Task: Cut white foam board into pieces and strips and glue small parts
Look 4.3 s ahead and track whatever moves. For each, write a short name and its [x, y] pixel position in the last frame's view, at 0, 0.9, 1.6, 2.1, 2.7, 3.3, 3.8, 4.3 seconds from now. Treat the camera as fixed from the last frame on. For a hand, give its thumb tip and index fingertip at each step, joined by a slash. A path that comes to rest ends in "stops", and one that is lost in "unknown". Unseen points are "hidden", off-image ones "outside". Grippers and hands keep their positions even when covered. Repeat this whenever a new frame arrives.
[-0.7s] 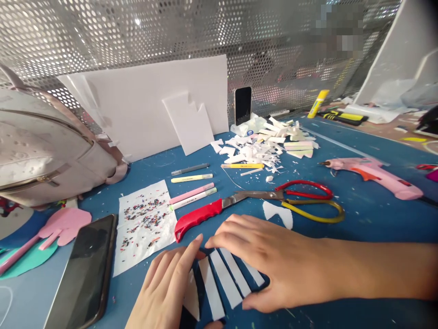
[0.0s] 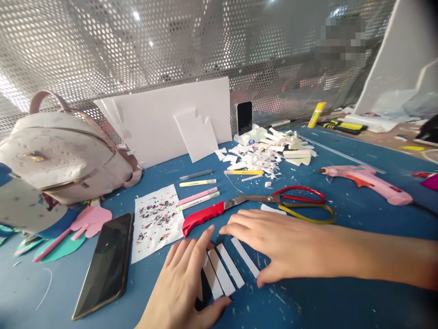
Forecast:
wide white foam strip: [245, 258] [193, 283] [252, 268] [250, 270] [244, 265] [237, 262] [235, 256] [235, 256]
white foam strip: [231, 265] [180, 283] [233, 265] [235, 268] [232, 265] [226, 260] stops
narrow white foam strip: [212, 277] [213, 279] [213, 279] [213, 277] [213, 275] [207, 269] stops
left hand: [220, 289]/[213, 231] [186, 287]/[170, 229] [237, 279]/[221, 217] [241, 282]/[237, 219] [216, 290]/[208, 237] [218, 282]/[207, 234] [208, 285]/[197, 230] [207, 282]/[199, 232]
right hand: [253, 285]/[222, 237] [207, 291]/[190, 245] [237, 204]/[239, 207] [247, 249]/[231, 220] [239, 298]/[209, 235] [226, 294]/[204, 239] [238, 293]/[209, 231] [240, 299]/[208, 234]

